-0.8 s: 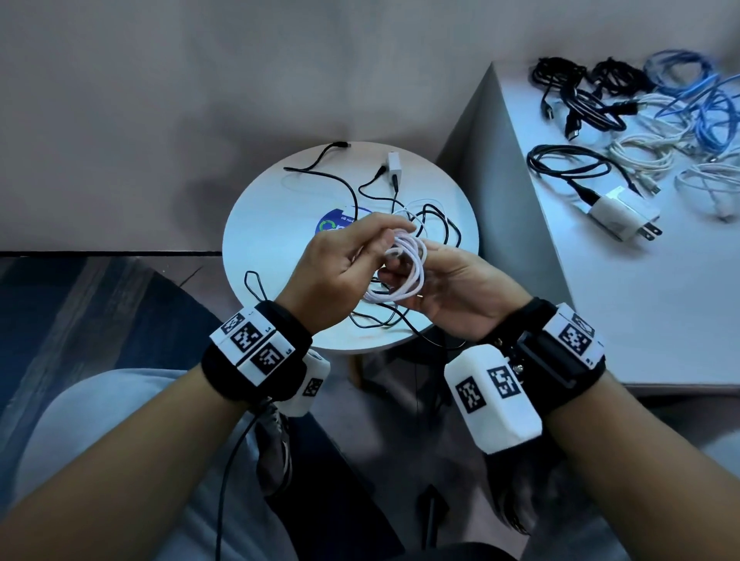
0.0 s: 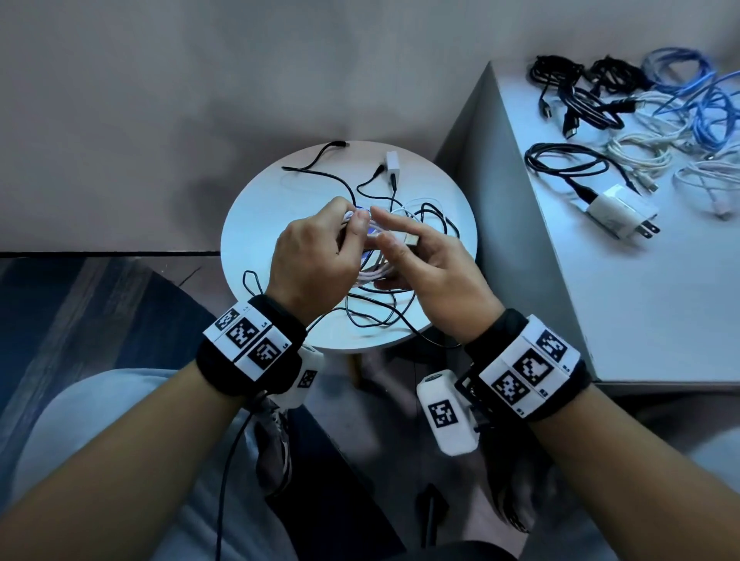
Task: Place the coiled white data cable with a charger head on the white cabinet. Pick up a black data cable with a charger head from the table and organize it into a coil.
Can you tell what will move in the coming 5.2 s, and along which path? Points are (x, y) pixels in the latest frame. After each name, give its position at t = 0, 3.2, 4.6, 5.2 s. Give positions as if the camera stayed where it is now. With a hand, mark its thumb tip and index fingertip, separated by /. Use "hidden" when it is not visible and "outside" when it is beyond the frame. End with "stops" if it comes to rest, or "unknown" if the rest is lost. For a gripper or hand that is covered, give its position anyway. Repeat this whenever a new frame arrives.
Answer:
white cable with charger head: (376, 252) (702, 220) stops
black cable with white charger head: (372, 308) (372, 308) (359, 262) (352, 249)
left hand: (359, 209)/(350, 235) (440, 514)/(418, 504) (336, 245)/(350, 236) (298, 194)/(308, 195)
right hand: (380, 235)/(370, 214) (567, 95)/(574, 120) (370, 261)/(371, 273) (369, 303)/(378, 309)

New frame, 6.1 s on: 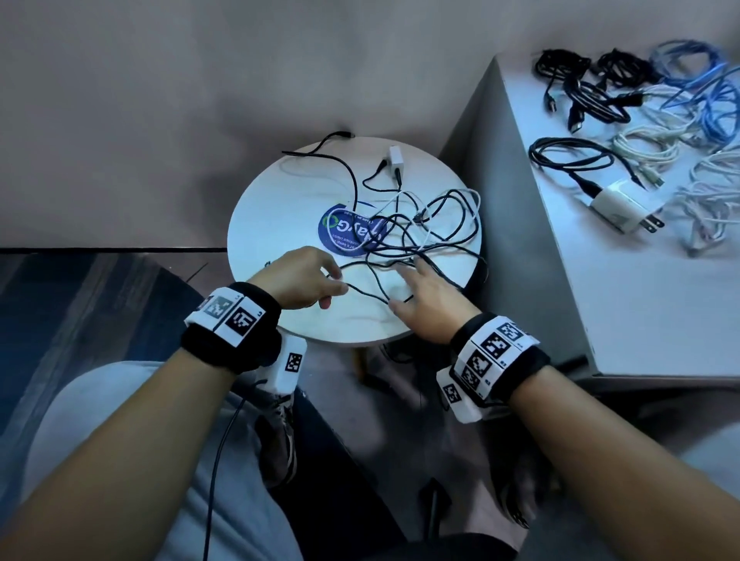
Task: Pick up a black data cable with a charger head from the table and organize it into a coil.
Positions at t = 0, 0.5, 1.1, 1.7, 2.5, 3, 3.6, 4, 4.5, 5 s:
black cable with white charger head: (370, 260) (361, 226) (389, 208) (374, 188) (362, 250) (367, 228) (339, 156) (350, 165) (378, 238) (370, 255)
thin white cable: (434, 220) (420, 236) stops
left hand: (347, 285)/(338, 280) (341, 200)/(335, 215) (379, 270)/(378, 253) (325, 184)/(336, 208) (366, 242)/(353, 248) (359, 221)/(353, 241) (296, 153)/(330, 186) (305, 157)/(338, 194) (343, 215)/(313, 191) (390, 220)/(396, 260)
right hand: (391, 300)/(398, 265) (382, 231)/(379, 248) (439, 150)/(426, 172) (433, 181)/(432, 173) (377, 297)/(371, 266) (390, 292)/(398, 257) (396, 280)/(396, 236) (354, 280)/(356, 261) (417, 235)/(431, 256) (369, 255)/(377, 275)

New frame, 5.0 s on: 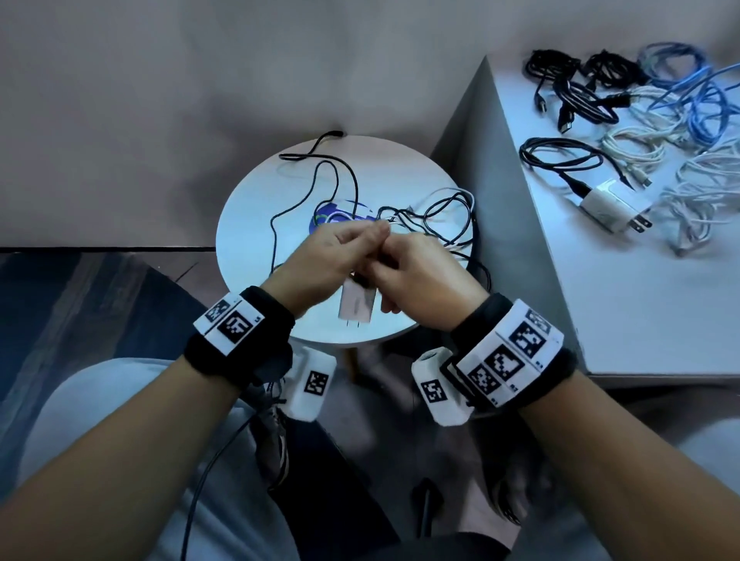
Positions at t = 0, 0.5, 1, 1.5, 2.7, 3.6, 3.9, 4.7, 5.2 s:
black cable with white charger head: (361, 254) (367, 233) (320, 239) (368, 242) (368, 243) (361, 266) (373, 248) (348, 247) (329, 220)
left hand: (381, 220)/(388, 260) (361, 201)/(399, 231) (315, 181)/(343, 182) (358, 210)/(374, 239) (361, 205)/(377, 234) (376, 245)/(402, 244) (365, 205)/(383, 238) (365, 215)/(364, 263) (306, 164)/(347, 164)
right hand: (360, 254)/(369, 274) (404, 228)/(381, 233) (356, 285)/(365, 295) (383, 208)/(371, 208) (387, 199)/(394, 215) (365, 275)/(369, 298) (393, 196)/(397, 207) (385, 242)/(374, 236) (372, 223)/(369, 244)

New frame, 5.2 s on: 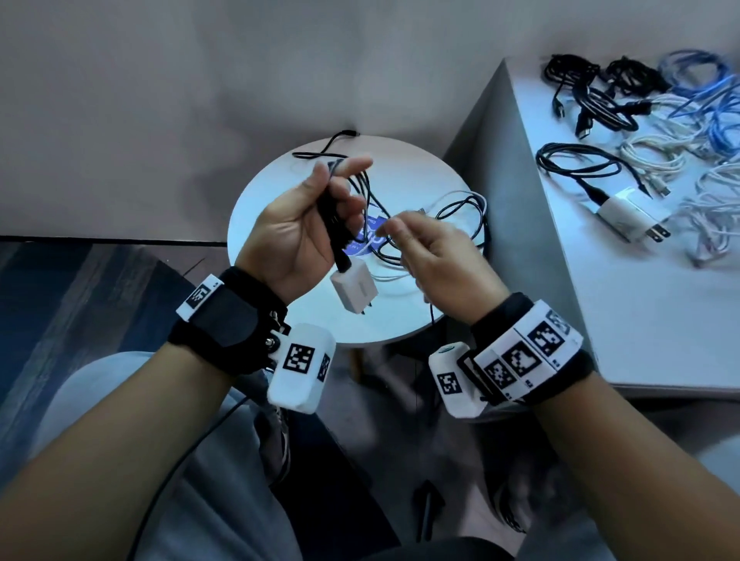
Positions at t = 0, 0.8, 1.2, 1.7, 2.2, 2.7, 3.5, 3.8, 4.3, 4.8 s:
black cable with white charger head: (345, 220) (376, 249) (353, 223) (366, 256) (370, 271) (374, 264) (411, 241) (411, 243) (386, 241) (379, 251)
left hand: (324, 163)/(365, 164) (377, 210)/(398, 246) (328, 168)/(372, 173) (386, 221)/(367, 262) (381, 208)/(355, 255) (381, 211)/(369, 237) (398, 283)/(397, 272) (367, 248)/(359, 234) (367, 220)/(355, 198) (372, 250)/(360, 216)
right hand: (387, 224)/(383, 245) (405, 200)/(418, 209) (384, 232)/(377, 246) (374, 256)/(392, 262) (374, 246)/(369, 238) (379, 221)/(378, 256) (424, 189)/(426, 223) (426, 195)/(436, 227) (409, 207)/(388, 219) (397, 215)/(370, 235)

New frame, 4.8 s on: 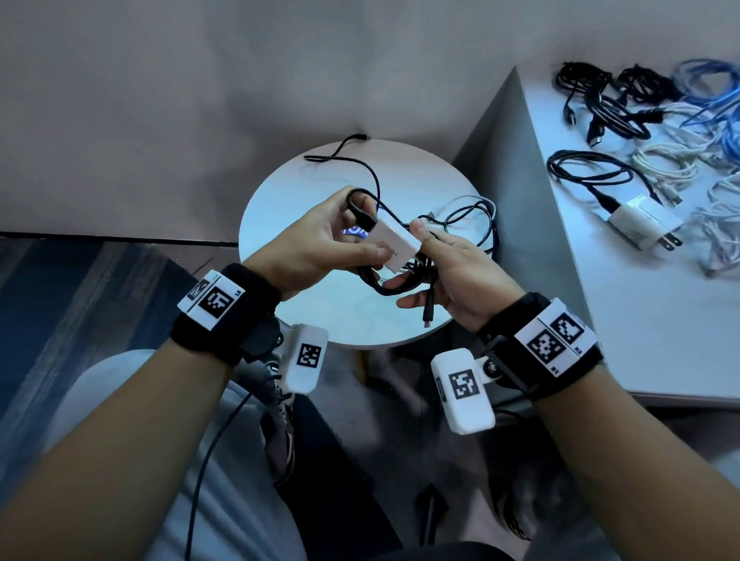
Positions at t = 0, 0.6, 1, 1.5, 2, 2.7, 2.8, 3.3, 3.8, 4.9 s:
black cable with white charger head: (391, 254) (391, 254) (380, 257) (389, 265) (395, 262) (410, 257) (404, 258) (413, 261) (400, 242) (402, 258)
left hand: (384, 253)/(373, 220) (411, 261)/(401, 229) (394, 263)/(390, 233) (394, 276)/(396, 246) (403, 265)/(389, 256) (385, 249)/(387, 273) (394, 247)/(407, 256) (400, 220)/(396, 257) (379, 201)/(376, 244) (390, 231)/(375, 257)
right hand: (409, 219)/(382, 238) (409, 226)/(401, 248) (397, 231)/(398, 252) (387, 244)/(386, 253) (395, 238)/(395, 246) (432, 227)/(425, 244) (422, 227)/(417, 247) (418, 234)/(410, 239) (433, 236)/(435, 249) (416, 229)/(415, 234)

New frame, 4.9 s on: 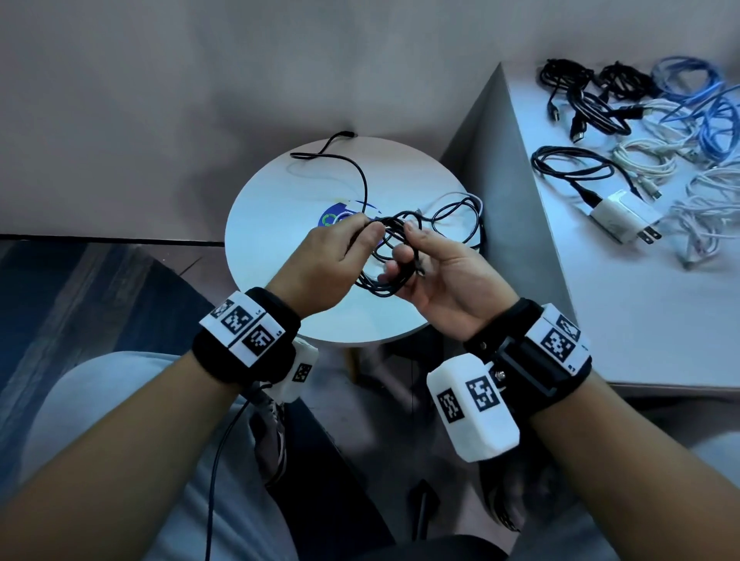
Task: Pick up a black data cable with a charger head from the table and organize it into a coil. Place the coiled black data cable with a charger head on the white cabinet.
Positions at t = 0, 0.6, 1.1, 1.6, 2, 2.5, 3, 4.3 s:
black cable with white charger head: (387, 254) (364, 217) (385, 221) (393, 218) (582, 124) outside outside outside
left hand: (375, 227)/(360, 254) (345, 175)/(328, 214) (372, 229)/(375, 226) (378, 208)/(375, 226) (430, 314)/(416, 325) (459, 393)/(437, 394) (452, 409)/(426, 406) (373, 291)/(365, 286)
right hand: (401, 225)/(400, 230) (414, 225)/(394, 230) (411, 226)/(386, 234) (423, 223)/(391, 235) (617, 140)/(578, 164) outside outside (401, 269)/(401, 273)

